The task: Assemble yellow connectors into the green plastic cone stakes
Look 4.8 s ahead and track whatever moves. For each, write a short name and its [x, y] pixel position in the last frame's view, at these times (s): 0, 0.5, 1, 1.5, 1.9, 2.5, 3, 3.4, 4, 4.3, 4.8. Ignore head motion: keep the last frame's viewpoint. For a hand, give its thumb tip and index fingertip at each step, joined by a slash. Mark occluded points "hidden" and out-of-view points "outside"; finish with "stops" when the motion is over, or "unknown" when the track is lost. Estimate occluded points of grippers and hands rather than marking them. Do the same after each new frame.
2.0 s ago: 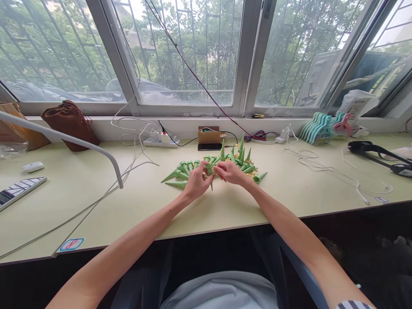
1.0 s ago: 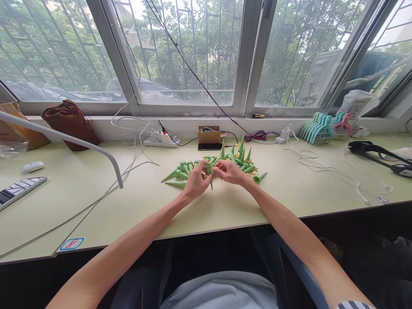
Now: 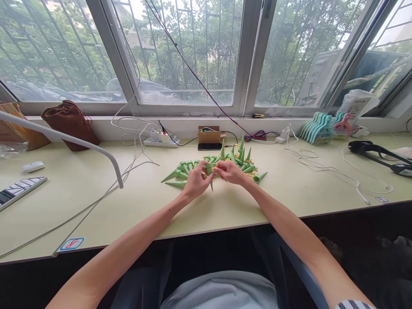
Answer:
green plastic cone stake: [210, 173] [210, 173] [213, 171] [215, 166] [219, 164] [233, 151] [231, 153] [228, 151] [231, 151] stops
left hand: [214, 174]/[210, 166] [214, 174]/[212, 166] [213, 165]/[203, 168] [211, 163]/[205, 170] [214, 165]/[208, 171] [218, 176]/[216, 180] [219, 184]/[219, 189] [221, 187]/[220, 191] stops
right hand: [213, 169]/[220, 174] [214, 166]/[223, 175] [214, 165]/[218, 170] [211, 171]/[212, 166] [214, 166]/[216, 166] [228, 151]/[230, 157] [228, 150]/[236, 156] [225, 150]/[230, 154] [226, 149]/[229, 154] [227, 153]/[229, 154] [228, 153]/[230, 148]

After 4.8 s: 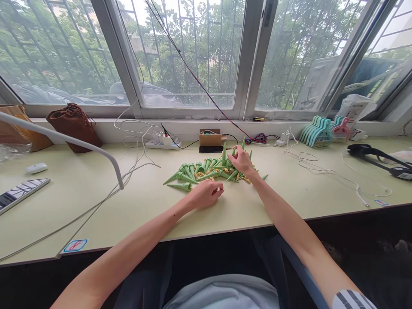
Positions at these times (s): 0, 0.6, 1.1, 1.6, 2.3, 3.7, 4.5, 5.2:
green plastic cone stake: [265, 178] [265, 178] [265, 178] [265, 178] [259, 180] [239, 177] [234, 180] [234, 180]
left hand: [221, 191]/[222, 195] [221, 191]/[221, 195] [222, 191]/[221, 195] [221, 191]/[221, 195] [222, 191]/[221, 195] [218, 183]/[218, 187] [219, 185]/[220, 189] [221, 188]/[221, 192]
right hand: [229, 155]/[231, 151] [238, 152]/[237, 154] [240, 155]/[242, 158] [240, 156]/[242, 158] [251, 180]/[254, 174] [233, 172]/[234, 169] [240, 165]/[238, 165] [258, 177]/[250, 174]

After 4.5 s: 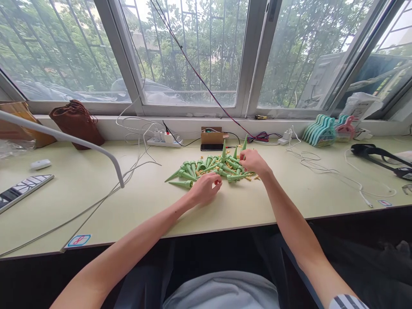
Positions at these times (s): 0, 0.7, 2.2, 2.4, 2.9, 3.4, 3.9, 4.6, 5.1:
green plastic cone stake: [236, 178] [236, 178] [216, 177] [216, 177] [215, 181] stops
small yellow connector: hidden hidden hidden hidden hidden hidden hidden [245, 173] [228, 172]
left hand: [221, 183]/[221, 187] [223, 186]/[222, 190] [217, 166]/[208, 175] [217, 168]/[207, 176] [220, 175]/[209, 181] [219, 178]/[211, 183] [220, 179]/[212, 183] [220, 179]/[212, 183] [219, 174]/[212, 181]
right hand: [242, 163]/[240, 164] [259, 176]/[251, 172] [221, 183]/[219, 178] [221, 183]/[219, 179] [222, 176]/[222, 176] [246, 170]/[247, 170] [251, 181]/[248, 175] [252, 180]/[247, 174] [229, 175]/[229, 170]

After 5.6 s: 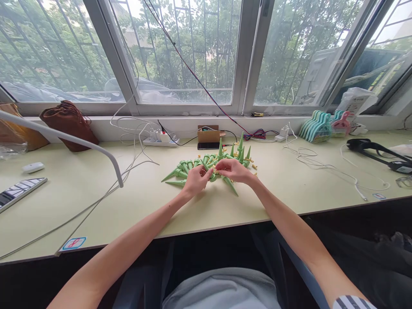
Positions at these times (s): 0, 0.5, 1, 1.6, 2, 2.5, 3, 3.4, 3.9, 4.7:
left hand: [214, 169]/[206, 178] [215, 169]/[206, 177] [214, 169]/[207, 176] [214, 168]/[206, 176] [216, 169]/[208, 176] [215, 170]/[208, 178] [213, 168]/[210, 172] [214, 170]/[213, 169] [214, 172]/[217, 166] [213, 164]/[210, 173]
right hand: [217, 173]/[216, 171] [216, 171]/[217, 173] [215, 174]/[216, 175] [214, 175]/[216, 175] [216, 174]/[217, 176] [216, 172]/[217, 175] [215, 169]/[220, 175] [216, 169]/[221, 173] [217, 166]/[224, 172] [217, 164]/[223, 171]

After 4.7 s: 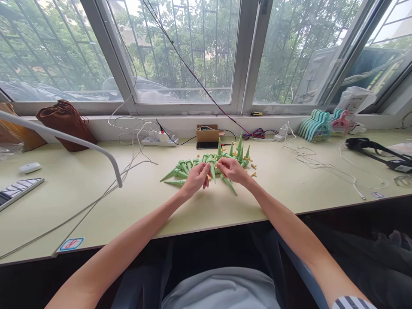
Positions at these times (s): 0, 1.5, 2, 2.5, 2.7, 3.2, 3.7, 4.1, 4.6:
green plastic cone stake: [212, 171] [211, 170] [213, 169] [212, 163] [212, 161] [213, 168] [214, 169] [214, 168] [210, 167]
left hand: [212, 164]/[209, 173] [206, 159]/[210, 179] [213, 164]/[210, 174] [215, 170]/[215, 167] [213, 167]/[211, 164] [211, 162]/[212, 178] [216, 171]/[210, 169] [215, 167]/[210, 166] [205, 158]/[210, 179]

